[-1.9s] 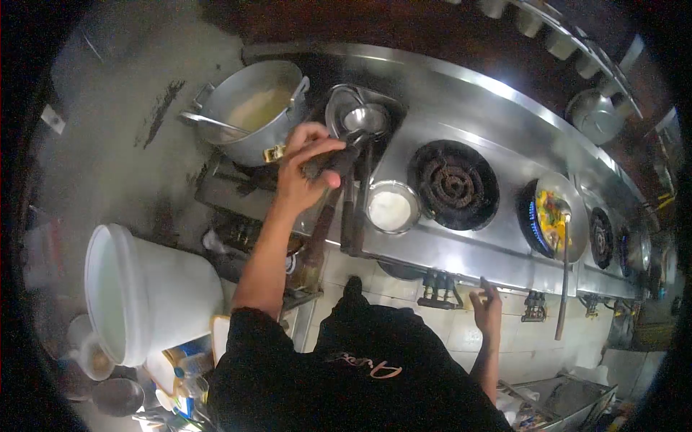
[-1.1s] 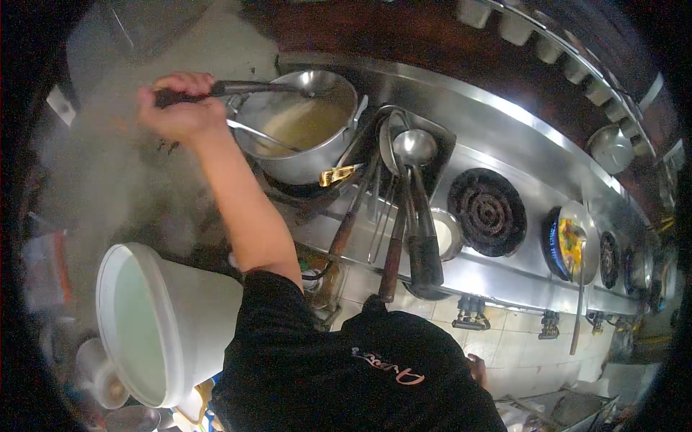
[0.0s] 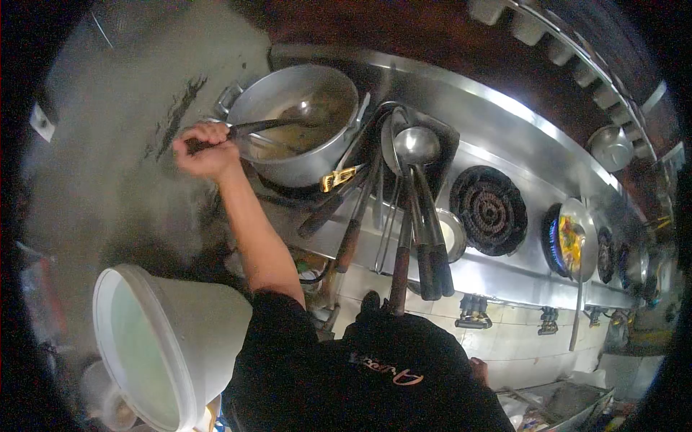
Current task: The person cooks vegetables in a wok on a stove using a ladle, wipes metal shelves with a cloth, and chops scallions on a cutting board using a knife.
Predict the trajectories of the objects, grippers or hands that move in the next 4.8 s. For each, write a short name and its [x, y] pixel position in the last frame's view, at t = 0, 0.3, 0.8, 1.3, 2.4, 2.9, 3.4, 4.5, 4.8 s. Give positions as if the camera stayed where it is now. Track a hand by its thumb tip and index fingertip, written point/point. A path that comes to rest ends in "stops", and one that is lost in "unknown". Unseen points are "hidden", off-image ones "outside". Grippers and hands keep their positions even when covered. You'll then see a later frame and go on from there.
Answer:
steel ladle with dark handle: [257, 126] [259, 94] [496, 121] [616, 243] [563, 206] hidden hidden hidden hidden
left hand: [173, 144]/[201, 139] [121, 148]/[162, 128] [325, 28]/[414, 76] [635, 214]/[626, 227] outside/[567, 325] unknown
right hand: [471, 360]/[470, 364] [475, 353]/[472, 356] [478, 378]/[479, 374] [484, 402]/[484, 398] [471, 376]/[468, 376] unknown

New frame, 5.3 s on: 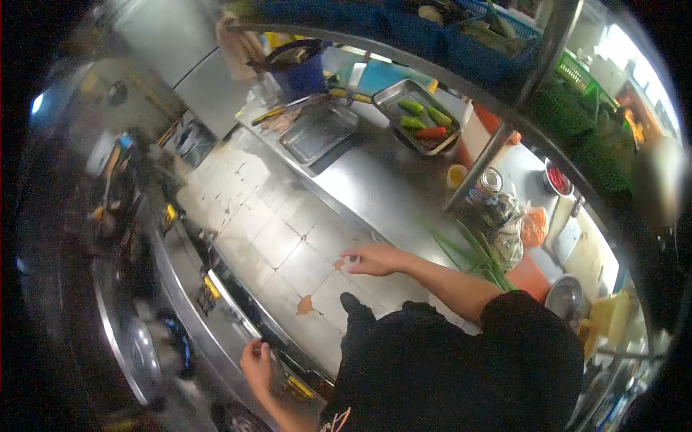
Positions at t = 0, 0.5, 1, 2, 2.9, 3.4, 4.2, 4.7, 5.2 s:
beige cloth: hidden outside outside outside [365, 167] [569, 300] [526, 198] [517, 117] [529, 140]
left hand: [265, 346]/[258, 341] [234, 149]/[225, 138] [270, 91]/[269, 82] [251, 118]/[254, 110] [312, 159]/[338, 142] [351, 182]/[365, 171] [456, 175]/[482, 129] outside [491, 117]/[498, 101]
right hand: [350, 270]/[348, 260] [350, 211]/[353, 203] [337, 185]/[348, 181] outside [372, 164]/[389, 158] [563, 256]/[585, 247] [612, 173]/[593, 149] [590, 0]/outside [547, 59]/[562, 58]

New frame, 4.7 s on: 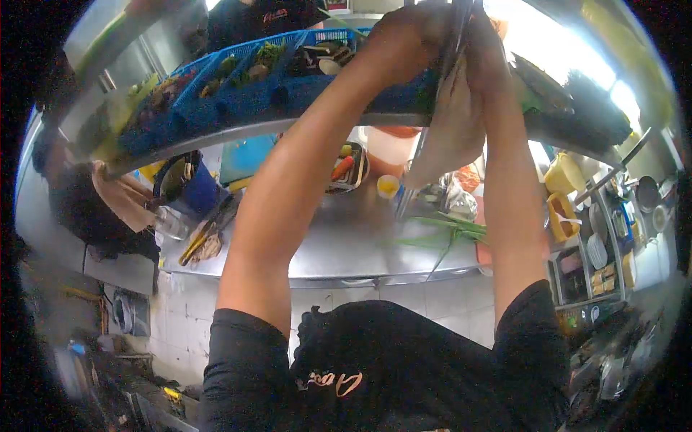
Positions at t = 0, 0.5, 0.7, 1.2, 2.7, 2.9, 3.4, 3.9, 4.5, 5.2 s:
beige cloth: [452, 124] [464, 129] [455, 126] [442, 124] [466, 129] [445, 132] stops
small knife: hidden hidden hidden hidden hidden hidden hidden [199, 205] [359, 290] [340, 197]
left hand: [457, 22]/outside [420, 132]/[414, 115] [417, 130]/[415, 115] [405, 83]/[403, 74] [306, 197]/[301, 178] [210, 232]/[209, 231] [187, 230]/[187, 229] [206, 212]/[206, 210] [350, 295]/[351, 287] [345, 212]/[343, 210]
right hand: [485, 5]/[445, 3] [446, 62]/[448, 51] [465, 80]/[473, 62] [457, 73]/[459, 60] [492, 94]/[494, 75] [489, 110]/[502, 88] [298, 188]/[299, 171] [263, 231]/[273, 216] [387, 323]/[395, 313] [442, 331]/[446, 321]

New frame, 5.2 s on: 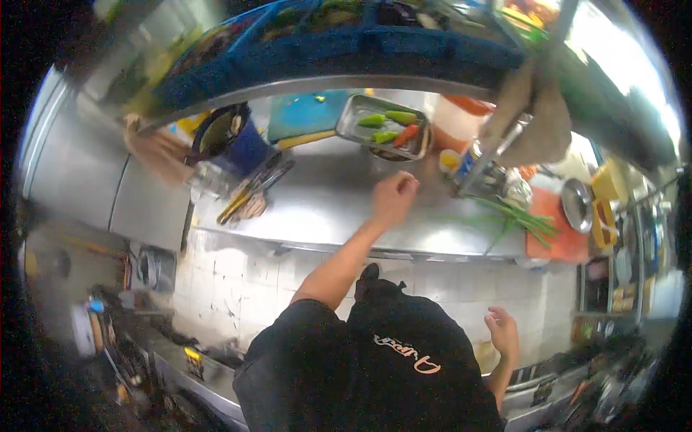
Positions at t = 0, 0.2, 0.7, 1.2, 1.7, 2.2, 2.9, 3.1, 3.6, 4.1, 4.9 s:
large chef's knife: hidden hidden hidden [501, 296] [567, 317] [566, 275] [585, 244] [582, 241] [585, 244] [582, 233] [568, 237]
small knife: [411, 167] [311, 152] hidden hidden hidden hidden hidden hidden hidden hidden hidden
round steel bowl: [577, 205] [577, 205] [577, 205] [577, 205] [577, 205] [573, 205] [571, 167] stops
left hand: [416, 183]/[412, 182] [321, 162]/[319, 161] [212, 134]/[201, 129] [490, 309]/[499, 302] [551, 300]/[555, 284] [562, 200]/[553, 198] [552, 234]/[555, 212] [555, 230]/[553, 217] [554, 229]/[557, 217] [558, 227]/[561, 221] [554, 228]/[554, 225]
right hand: [488, 319]/[492, 309] [474, 285]/[478, 276] [399, 242]/[404, 233] [482, 309]/[460, 301] [554, 333]/[554, 328] [554, 307]/[560, 303] [587, 270]/[587, 263] [585, 274]/[585, 267] [585, 273]/[587, 265] [586, 269]/[588, 258] [573, 269]/[575, 253]

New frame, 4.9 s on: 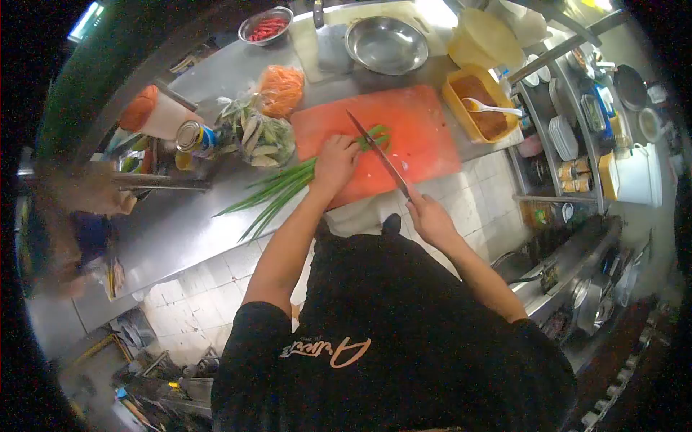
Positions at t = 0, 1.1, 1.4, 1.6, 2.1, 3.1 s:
large chef's knife: [384, 160] [379, 148] [399, 147] [396, 162] [378, 161] [367, 161]
bunch of scallions: [303, 175] [309, 168] [321, 163] [314, 166] [306, 171] [308, 176]
left hand: [356, 155]/[355, 150] [355, 155]/[355, 150] [369, 149]/[367, 138] [356, 156]/[351, 143] [350, 159]/[349, 156] [345, 163]/[346, 159]
right hand: [410, 207]/[410, 180] [407, 195]/[405, 170] [422, 203]/[425, 176] [427, 218]/[427, 190] [406, 210]/[406, 181] [403, 210]/[399, 184]

